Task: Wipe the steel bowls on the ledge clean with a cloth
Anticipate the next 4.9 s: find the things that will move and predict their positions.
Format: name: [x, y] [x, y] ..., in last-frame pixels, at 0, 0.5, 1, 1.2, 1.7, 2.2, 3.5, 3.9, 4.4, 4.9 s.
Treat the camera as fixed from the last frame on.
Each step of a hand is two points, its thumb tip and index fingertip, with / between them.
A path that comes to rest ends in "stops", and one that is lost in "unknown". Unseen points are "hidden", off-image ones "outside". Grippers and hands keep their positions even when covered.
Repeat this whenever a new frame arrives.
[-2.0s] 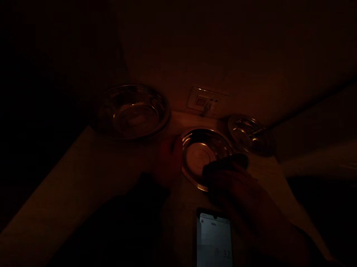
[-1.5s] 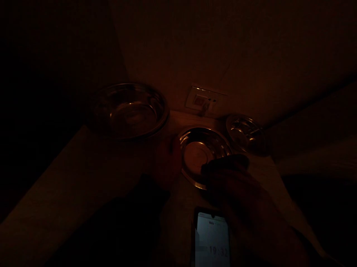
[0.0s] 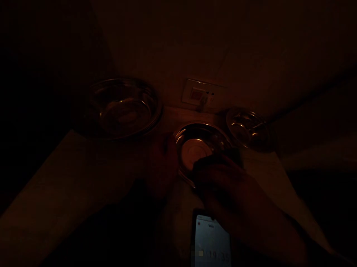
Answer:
dark cleaning cloth: [216, 161] [219, 162] [222, 161] [224, 159] [222, 163] [223, 162] [225, 159] [226, 159] [221, 161] [217, 159]
left hand: [173, 135]/[181, 137] [174, 136]/[183, 136] [178, 133]/[183, 130] [178, 133]/[181, 128] [178, 133]/[184, 130] stops
right hand: [205, 188]/[199, 191] [203, 190]/[198, 192] [212, 194]/[203, 194] [226, 190]/[211, 184] [216, 189]/[202, 187] [210, 188]/[200, 188] [211, 184]/[203, 187] [213, 184]/[209, 193] [207, 181]/[198, 184] [200, 178]/[190, 176]

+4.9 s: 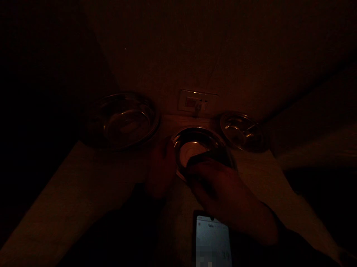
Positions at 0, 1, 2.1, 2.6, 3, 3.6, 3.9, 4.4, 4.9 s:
dark cleaning cloth: [209, 161] [210, 164] [213, 161] [217, 155] [212, 160] [208, 161] [216, 159] stops
right hand: [195, 179]/[187, 178] [195, 189]/[185, 184] [212, 193]/[199, 189] [223, 184]/[209, 175] [205, 186]/[193, 180] [189, 182]/[186, 187] [207, 183]/[201, 190] [206, 183]/[199, 189] [203, 185]/[197, 188]

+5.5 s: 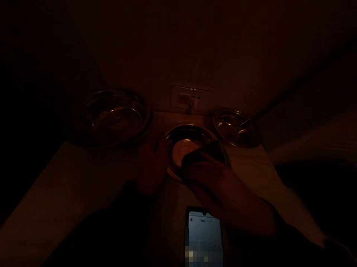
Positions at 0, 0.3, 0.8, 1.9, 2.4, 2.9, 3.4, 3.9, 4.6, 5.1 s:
dark cleaning cloth: [203, 156] [211, 153] [213, 152] [206, 152] [203, 154] [203, 154] [205, 155] [209, 156] [208, 151] [208, 154]
right hand: [192, 183]/[182, 180] [211, 179]/[198, 175] [213, 179]/[200, 175] [204, 180]/[191, 174] [196, 181]/[183, 177] [194, 180]/[182, 175] [199, 183]/[189, 175] [207, 184]/[192, 177] [221, 182]/[204, 167] [208, 182]/[198, 180]

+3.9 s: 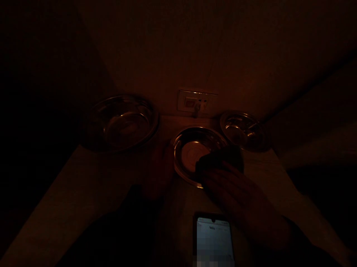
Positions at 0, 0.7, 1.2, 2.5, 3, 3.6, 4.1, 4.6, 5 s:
dark cleaning cloth: [219, 161] [218, 156] [218, 159] [218, 158] [215, 159] [208, 160] [207, 161] [208, 160] [205, 163]
right hand: [218, 191]/[202, 182] [233, 188]/[214, 173] [219, 189]/[208, 186] [213, 184]/[208, 185] [209, 184]/[201, 184] [198, 187]/[192, 184] [198, 189]/[191, 186] [200, 190]/[193, 186] [195, 193]/[187, 186]

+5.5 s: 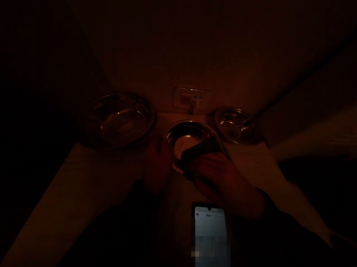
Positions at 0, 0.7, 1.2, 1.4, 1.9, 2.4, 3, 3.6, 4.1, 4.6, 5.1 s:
dark cleaning cloth: [201, 151] [208, 148] [208, 148] [202, 151] [203, 150] [205, 148] [206, 146] [200, 148] [201, 145] [205, 144] [207, 142]
right hand: [195, 178]/[188, 174] [209, 174]/[200, 171] [208, 174]/[198, 172] [197, 178]/[187, 176] [201, 176]/[190, 174] [205, 176]/[196, 173] [208, 173]/[200, 169] [199, 175]/[186, 170] [206, 177]/[192, 170] [215, 174]/[201, 171] [218, 168]/[205, 160]

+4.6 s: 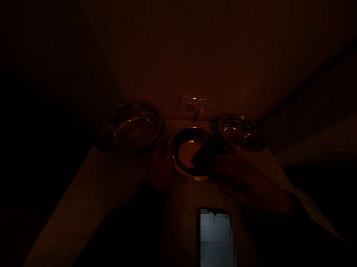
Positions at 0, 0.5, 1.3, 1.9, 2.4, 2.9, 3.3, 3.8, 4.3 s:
dark cleaning cloth: [210, 150] [212, 149] [213, 149] [212, 150] [209, 156] [206, 158] [204, 157] [204, 157] [208, 157]
right hand: [220, 179]/[207, 176] [223, 173]/[211, 165] [225, 173]/[215, 171] [225, 174]/[214, 170] [211, 183]/[200, 182] [207, 182]/[199, 181] [203, 182]/[194, 180] [205, 181]/[196, 179] [210, 182]/[202, 181]

